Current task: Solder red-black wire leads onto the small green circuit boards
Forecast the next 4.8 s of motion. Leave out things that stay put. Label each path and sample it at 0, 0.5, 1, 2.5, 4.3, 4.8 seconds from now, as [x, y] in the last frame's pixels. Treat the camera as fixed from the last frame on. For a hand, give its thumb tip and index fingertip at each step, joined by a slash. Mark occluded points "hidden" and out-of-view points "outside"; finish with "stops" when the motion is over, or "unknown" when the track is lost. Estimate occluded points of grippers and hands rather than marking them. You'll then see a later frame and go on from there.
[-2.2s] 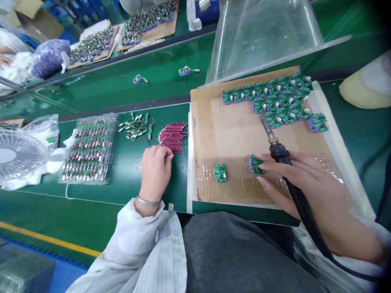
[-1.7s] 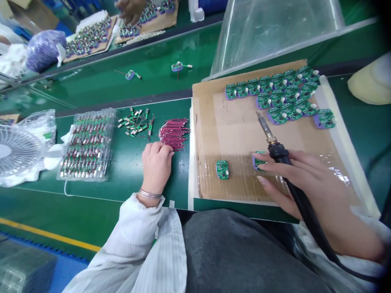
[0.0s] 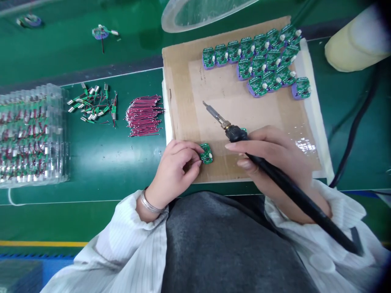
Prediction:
black soldering iron: [269, 168] [290, 167] [288, 187] [285, 190] [287, 168] [220, 160]
small green circuit board: [206, 153] [205, 153] [205, 152] [205, 153] [206, 153] [200, 160]
left hand: [198, 159]/[199, 166] [197, 159]/[199, 165] [196, 159]/[198, 165] [196, 158]/[199, 164] [196, 159]/[198, 164] [158, 148]/[158, 142]
right hand: [237, 155]/[228, 146] [258, 165]/[263, 152] [252, 174]/[251, 172] [257, 179]/[256, 178] [246, 160]/[238, 147] [216, 161]/[203, 160]

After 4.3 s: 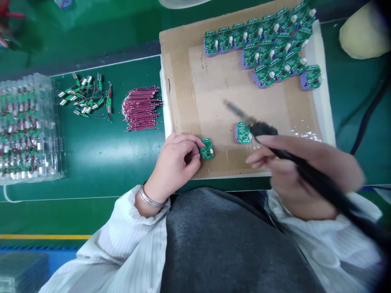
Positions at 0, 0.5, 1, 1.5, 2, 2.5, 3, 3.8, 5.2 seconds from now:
black soldering iron: [296, 163] [221, 155] [223, 153] [268, 150] [271, 159] [279, 157] [286, 159] [281, 159] [285, 161]
small green circuit board: [206, 148] [200, 155] [202, 155] [206, 151] stops
red-black wire lead: hidden [188, 149] [195, 137] stops
small connector with wire leads: hidden hidden hidden [184, 155] [210, 159] [215, 158] [217, 156] [221, 157] [224, 160]
left hand: [196, 154]/[199, 160] [156, 142]/[156, 136] [111, 112]/[110, 115] [180, 155]/[181, 161] [206, 163]/[205, 165] [208, 164]/[211, 166] [213, 162]/[213, 166] [220, 162]/[216, 168] [217, 165]/[216, 165]
right hand: [250, 155]/[242, 141] [217, 156]/[204, 156] [209, 160]/[204, 154] [234, 144]/[234, 143] [218, 160]/[233, 149] [223, 158]/[247, 145] [227, 155]/[247, 143] [227, 159]/[243, 150] [231, 161]/[249, 154]

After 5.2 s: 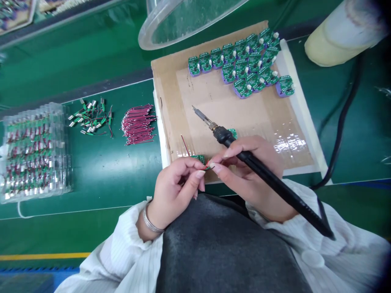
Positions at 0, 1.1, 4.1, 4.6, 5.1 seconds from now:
black soldering iron: [255, 164] [251, 167] hidden hidden [279, 181]
left hand: [202, 172]/[203, 171] [204, 173]/[204, 174] [196, 163]/[196, 167] stops

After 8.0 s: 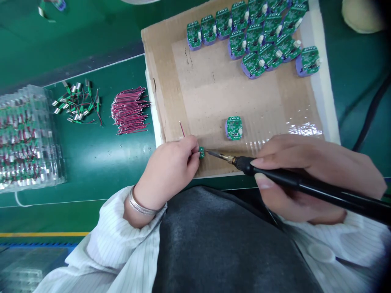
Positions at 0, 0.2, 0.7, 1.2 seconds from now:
right hand: [257, 173]/[257, 172] [268, 169]/[262, 167] [257, 172]/[251, 172] [255, 170]/[250, 169]

